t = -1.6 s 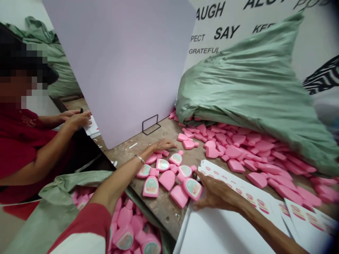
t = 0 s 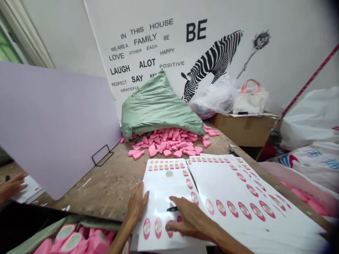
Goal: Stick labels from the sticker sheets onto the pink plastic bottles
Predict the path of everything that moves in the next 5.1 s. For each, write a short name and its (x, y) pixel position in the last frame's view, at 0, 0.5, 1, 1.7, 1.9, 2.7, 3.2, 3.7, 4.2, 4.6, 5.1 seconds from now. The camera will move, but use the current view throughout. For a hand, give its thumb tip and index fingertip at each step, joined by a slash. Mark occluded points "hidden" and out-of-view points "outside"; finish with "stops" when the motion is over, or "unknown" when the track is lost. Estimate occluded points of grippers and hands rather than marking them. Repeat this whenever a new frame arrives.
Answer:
black tweezers: (173, 209) (175, 187) (176, 170) (176, 168) (176, 169) (178, 164) (174, 168) (172, 166) (178, 169) (176, 170) (167, 178)
pink plastic bottle: hidden (198, 146) (171, 168) (162, 169) (162, 170) (161, 168) (161, 167) (159, 165) (160, 170) (162, 172) (160, 175)
green label sticker: (169, 174) (169, 174) (169, 174) (169, 174) (169, 174) (169, 166) (164, 171) (162, 170) (163, 174) (165, 177) (164, 180)
left hand: (146, 190)/(143, 183) (145, 187)/(144, 184) (171, 169)/(169, 167) (167, 165)/(165, 166) (167, 165)/(164, 167) (156, 161)/(163, 164) (155, 161)/(165, 164) (163, 167)/(163, 163) (154, 164)/(164, 168) (159, 168)/(164, 167) (157, 170)/(163, 170)
right hand: (171, 219)/(171, 194) (188, 153)/(193, 151) (172, 175)/(177, 170) (175, 166)/(176, 168) (175, 167)/(176, 169) (172, 163)/(173, 164) (167, 167)/(166, 167) (165, 166)/(165, 167) (172, 167)/(172, 169) (171, 171)/(171, 167) (168, 180)/(165, 171)

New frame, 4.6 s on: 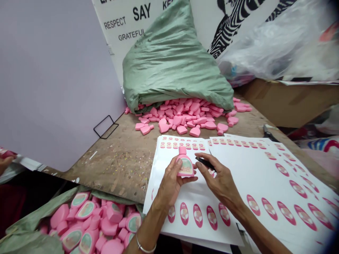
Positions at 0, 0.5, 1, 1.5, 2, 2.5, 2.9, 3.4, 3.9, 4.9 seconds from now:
black tweezers: (204, 163) (192, 172) (196, 166) (197, 164) (200, 159) (197, 165) (198, 166) (196, 165) (197, 165) (202, 167)
pink plastic bottle: (185, 164) (182, 167) (184, 168) (183, 168) (181, 170) (182, 169) (183, 169) (179, 168) (180, 168) (187, 171)
green label sticker: (186, 167) (183, 169) (183, 170) (183, 169) (185, 165) (182, 171) (183, 171) (179, 168) (181, 169) (188, 173)
left hand: (182, 159)/(187, 157) (178, 160)/(186, 161) (178, 161)/(188, 162) (176, 157)/(190, 162) (173, 159)/(188, 165) (173, 159)/(188, 164) (172, 159)/(188, 163) (184, 167)/(187, 162) (188, 173)/(188, 163) (180, 164)/(191, 165)
right hand: (198, 164)/(196, 156) (192, 174)/(189, 163) (189, 165)/(190, 169) (189, 165)/(189, 170) (191, 162)/(191, 163) (189, 166)/(190, 166) (188, 166)/(190, 166) (186, 165)/(188, 165) (187, 165)/(190, 167) (190, 167)/(193, 170)

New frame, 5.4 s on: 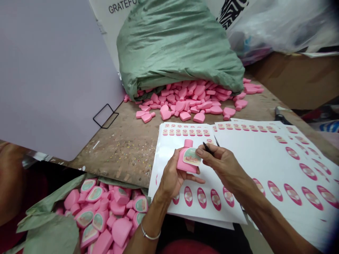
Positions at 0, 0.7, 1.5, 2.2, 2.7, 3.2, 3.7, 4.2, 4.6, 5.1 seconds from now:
black tweezers: (208, 149) (207, 152) (201, 154) (203, 115) (199, 117) (202, 161) (223, 155) (284, 150) (322, 155) (217, 166)
nearly used sticker sheet: (193, 173) (193, 173) (193, 173) (193, 173) (193, 173) (193, 173) (194, 171) (221, 168) (263, 168) (266, 165)
pink plastic bottle: (188, 157) (188, 157) (188, 162) (146, 151) (125, 146) stops
pink plastic bottle: hidden hidden hidden hidden (199, 115) (187, 151) (167, 162) (168, 162) (182, 163) (194, 178)
green label sticker: (192, 157) (189, 159) (188, 166) (145, 153) (123, 146) stops
left hand: (178, 149)/(192, 150) (182, 151)/(194, 152) (203, 178)/(198, 160) (146, 142)/(143, 138) (187, 153)/(186, 157) (190, 145)/(193, 148) (173, 158)/(172, 159) (173, 161)/(170, 158) (183, 158)/(183, 159) (196, 173)/(196, 175)
right hand: (197, 151)/(197, 153) (195, 153)/(196, 158) (187, 157)/(190, 143) (200, 117)/(205, 116) (199, 118)/(202, 112) (201, 159)/(195, 151) (218, 157)/(227, 157) (269, 148)/(271, 146) (301, 151)/(320, 151) (215, 167)/(215, 167)

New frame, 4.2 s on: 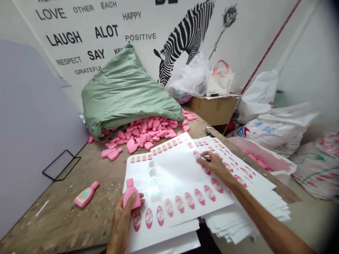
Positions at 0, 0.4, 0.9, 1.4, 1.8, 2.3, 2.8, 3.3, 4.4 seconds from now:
black tweezers: (205, 158) (226, 155) (175, 185) (177, 189) (176, 192) (173, 192) (172, 192) (172, 190) (153, 162)
nearly used sticker sheet: (177, 185) (208, 175) (204, 172) stops
pink plastic bottle: (131, 196) (141, 192) (152, 203) (158, 196) (156, 195) (156, 195) (156, 194) (154, 195) (104, 182)
green label sticker: hidden (167, 194) (167, 194) (167, 194) (167, 198) (157, 197) (156, 197) (155, 197) hidden
left hand: (136, 193)/(136, 191) (143, 186)/(146, 188) (154, 197)/(158, 200) (161, 191)/(164, 193) (156, 191)/(161, 191) (145, 191)/(162, 191) (145, 189)/(162, 190) (158, 196)/(161, 189) (134, 175)/(136, 173)
right hand: (197, 159)/(200, 157) (218, 156)/(226, 153) (173, 186)/(174, 186) (173, 189)/(175, 190) (171, 192)/(175, 191) (163, 191)/(162, 189) (162, 192)/(161, 190) (164, 190)/(164, 185) (145, 169)/(150, 163)

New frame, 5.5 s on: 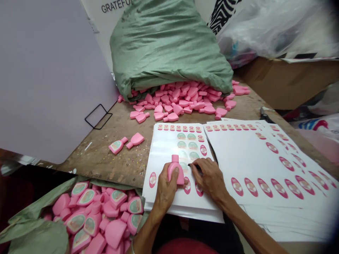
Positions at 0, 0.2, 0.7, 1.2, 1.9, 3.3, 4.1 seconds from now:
black tweezers: (194, 166) (196, 166) (195, 166) (205, 163) (196, 173) hidden (212, 156)
pink plastic bottle: (176, 171) (176, 171) (175, 170) (173, 170) (175, 172) hidden (124, 158)
green label sticker: (184, 168) (184, 168) (183, 167) (188, 165) (177, 173) hidden (122, 158)
left hand: (178, 167)/(178, 166) (179, 166)/(179, 165) (178, 166)/(178, 166) (165, 163)/(175, 165) (164, 163)/(178, 164) unknown
right hand: (193, 165)/(193, 167) (192, 165)/(193, 167) (189, 166)/(193, 166) (196, 163)/(197, 162) (185, 172)/(182, 169) unknown

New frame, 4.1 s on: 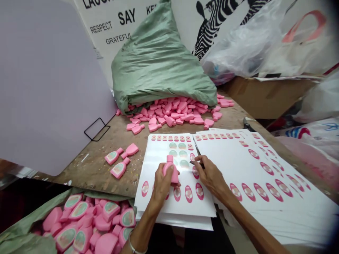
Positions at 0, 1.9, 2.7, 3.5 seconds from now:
black tweezers: (198, 163) (191, 166) (163, 125) (184, 158)
pink plastic bottle: (171, 171) (174, 166) (128, 168) (127, 166)
pink plastic bottle: hidden hidden (167, 120) (164, 182)
green label sticker: (184, 164) (176, 168) (132, 170) (126, 167)
left hand: (173, 164)/(173, 167) (174, 162)/(177, 160) (130, 164)/(132, 165) (167, 175)/(169, 176)
right hand: (194, 164)/(194, 162) (182, 165)/(182, 162) (163, 128)/(162, 125) (181, 162)/(178, 163)

